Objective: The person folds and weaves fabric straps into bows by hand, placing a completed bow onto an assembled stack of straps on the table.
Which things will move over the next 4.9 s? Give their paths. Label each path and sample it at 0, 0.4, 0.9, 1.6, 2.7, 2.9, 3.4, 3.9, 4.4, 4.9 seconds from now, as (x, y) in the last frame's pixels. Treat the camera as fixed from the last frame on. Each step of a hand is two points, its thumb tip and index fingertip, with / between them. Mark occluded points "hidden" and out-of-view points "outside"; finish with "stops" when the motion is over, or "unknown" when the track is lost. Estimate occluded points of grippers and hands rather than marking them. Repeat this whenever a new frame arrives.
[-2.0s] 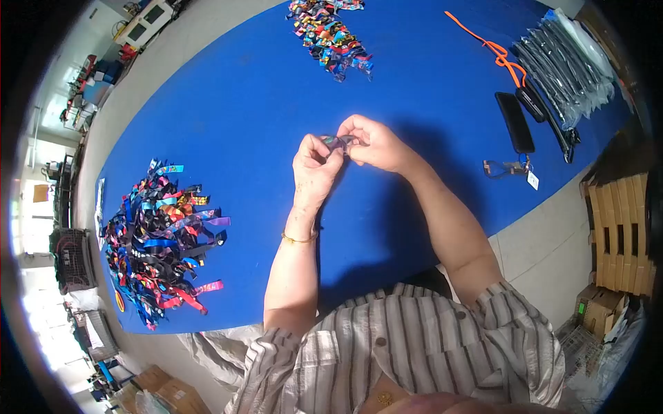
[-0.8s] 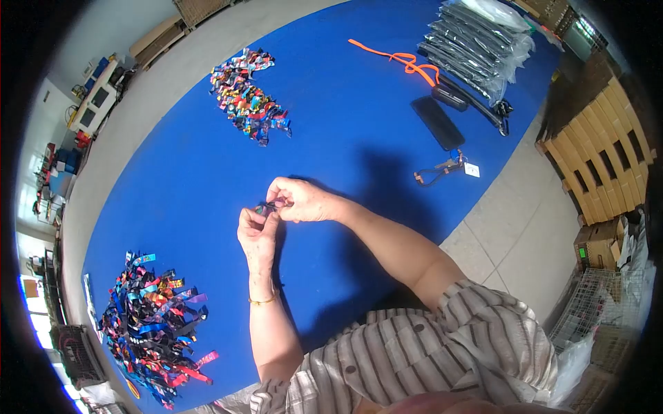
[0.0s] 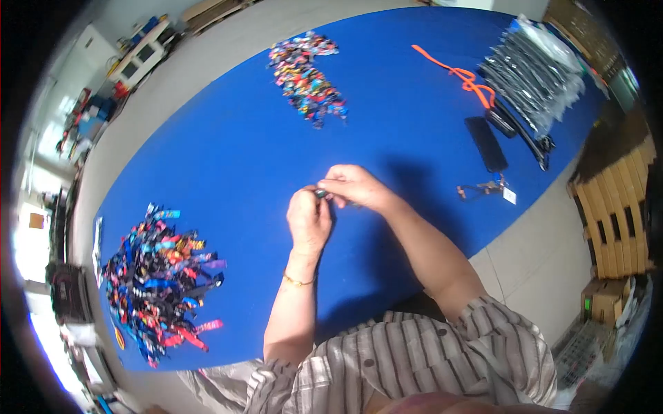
left hand: (322, 198)/(318, 201) (322, 201)/(320, 200) (323, 202)/(321, 202) (330, 199)/(320, 203) (327, 196)/(318, 197) (324, 192)/(315, 196) (312, 188)/(314, 180) (313, 191)/(313, 177) (320, 192)/(319, 184) (323, 194)/(322, 193)
right hand: (322, 183)/(326, 191) (325, 191)/(328, 193) (331, 189)/(332, 192) (329, 186)/(331, 192) (334, 174)/(337, 172) (332, 170)/(334, 167) (327, 174)/(329, 172) (325, 179)/(327, 175) (322, 187)/(325, 184) (325, 183)/(327, 182)

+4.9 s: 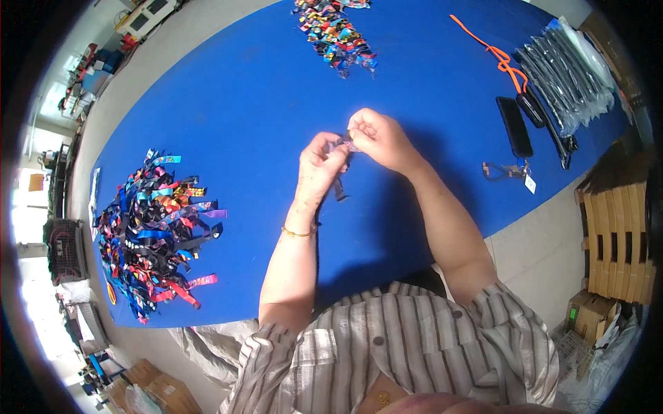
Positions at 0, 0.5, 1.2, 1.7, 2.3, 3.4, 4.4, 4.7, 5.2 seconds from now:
left hand: (346, 146)/(344, 144) (343, 145)/(339, 137) (338, 140)/(338, 137) (342, 140)/(342, 140) (340, 137)/(341, 140) (327, 135)/(333, 132) (323, 133)/(327, 133) stops

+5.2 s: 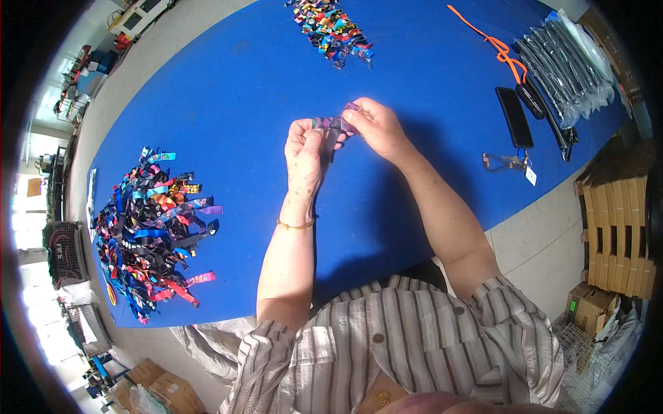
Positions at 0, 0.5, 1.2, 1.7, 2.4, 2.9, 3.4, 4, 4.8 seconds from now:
purple patterned fabric strap: (336, 124) (336, 121) (338, 129) (341, 132) (352, 141) (343, 131) (341, 132) (349, 123) (351, 136)
left hand: (318, 125)/(321, 124) (327, 124)/(336, 120) (334, 128)/(337, 131) (347, 136)/(344, 134) (351, 139)/(354, 138) (334, 127)/(336, 131) (333, 129)/(335, 132) (318, 123)/(316, 120) (346, 134)/(349, 141)

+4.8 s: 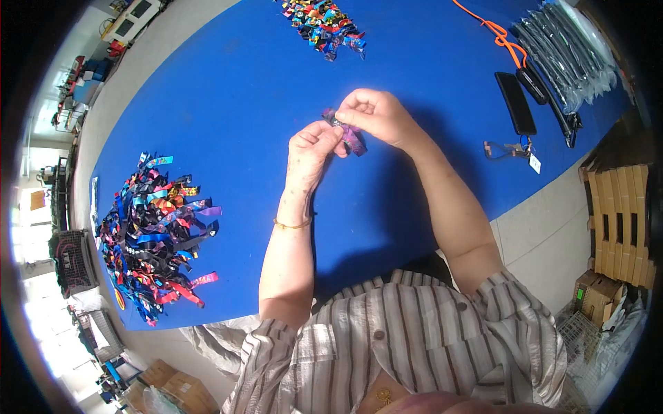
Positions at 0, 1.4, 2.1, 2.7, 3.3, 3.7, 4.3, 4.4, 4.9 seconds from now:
purple patterned fabric strap: (344, 129) (336, 122) (336, 121) (334, 124) (331, 128) stops
left hand: (339, 128)/(342, 135) (325, 121)/(328, 129) (314, 120)/(331, 123) (316, 120)/(319, 127) (305, 113)/(325, 131) (292, 112)/(321, 133) (301, 115)/(324, 129) (306, 117)/(324, 122) (306, 119)/(322, 127)
right hand: (341, 114)/(342, 115) (344, 107)/(336, 102) (343, 104)/(335, 105) (341, 109)/(330, 101) (333, 110)/(325, 105) (335, 105)/(325, 108) (334, 103)/(323, 113) (334, 104)/(325, 112) (333, 104)/(328, 116)

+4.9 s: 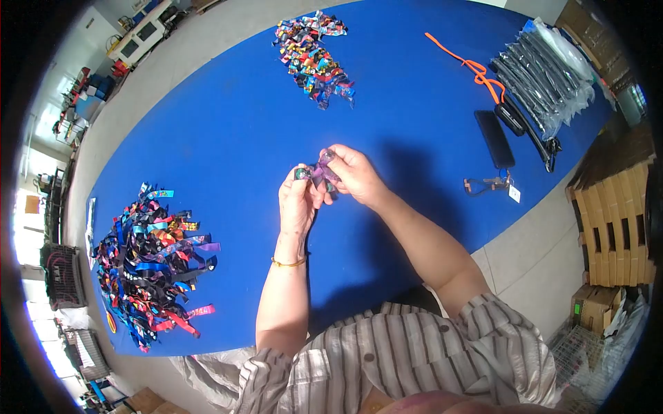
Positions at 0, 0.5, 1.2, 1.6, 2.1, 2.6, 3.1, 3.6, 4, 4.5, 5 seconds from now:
purple patterned fabric strap: (319, 173) (318, 170) (318, 169) (319, 169) (318, 168) (323, 162) (327, 172) (334, 170) stops
left hand: (301, 167)/(315, 174) (299, 167)/(315, 173) (318, 169)/(324, 174) (317, 170)/(317, 172) (320, 171)/(320, 171) (318, 170)/(317, 166) (293, 173)/(288, 165) (328, 188)/(330, 169) (331, 186)/(335, 167) (341, 195)/(332, 168) (340, 195)/(334, 168)
right hand: (325, 154)/(321, 164) (326, 152)/(323, 166) (325, 153)/(323, 164) (325, 155)/(326, 165) (325, 165)/(326, 165) (331, 158)/(336, 161) (334, 167)/(348, 172) (350, 187)/(366, 190) (347, 161)/(360, 162) (348, 160)/(361, 159) (339, 167)/(329, 164)

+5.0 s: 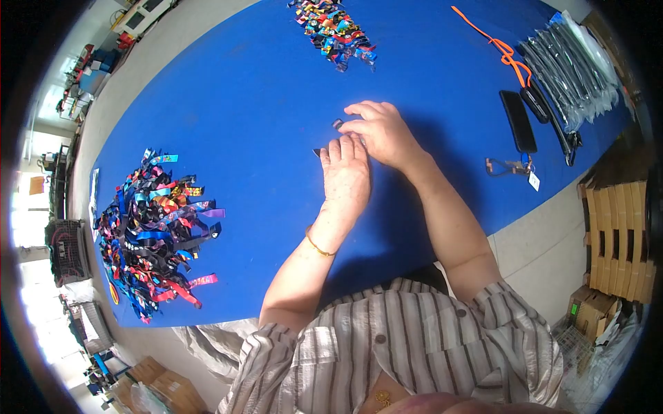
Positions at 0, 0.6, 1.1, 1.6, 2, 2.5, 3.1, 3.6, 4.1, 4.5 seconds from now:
purple patterned fabric strap: (352, 134) (355, 134) (354, 132) (354, 131) (354, 132) (358, 134) (368, 116) (393, 101) (399, 100) (415, 86)
left hand: (357, 162)/(351, 133) (357, 165)/(351, 133) (358, 160)/(355, 134) (360, 156)/(357, 135) (358, 154)/(358, 141) (361, 149)/(358, 139) (349, 144)/(346, 144) (345, 143)/(343, 141) (371, 116)/(367, 117) (366, 110)/(364, 112)
right hand: (357, 132)/(347, 128) (363, 124)/(359, 114) (361, 129)/(360, 120) (363, 134)/(365, 124) (362, 133)/(365, 125) (367, 134)/(368, 130) (379, 110)/(381, 111) (405, 96)/(406, 97) (414, 95)/(421, 93) (430, 85)/(434, 85)

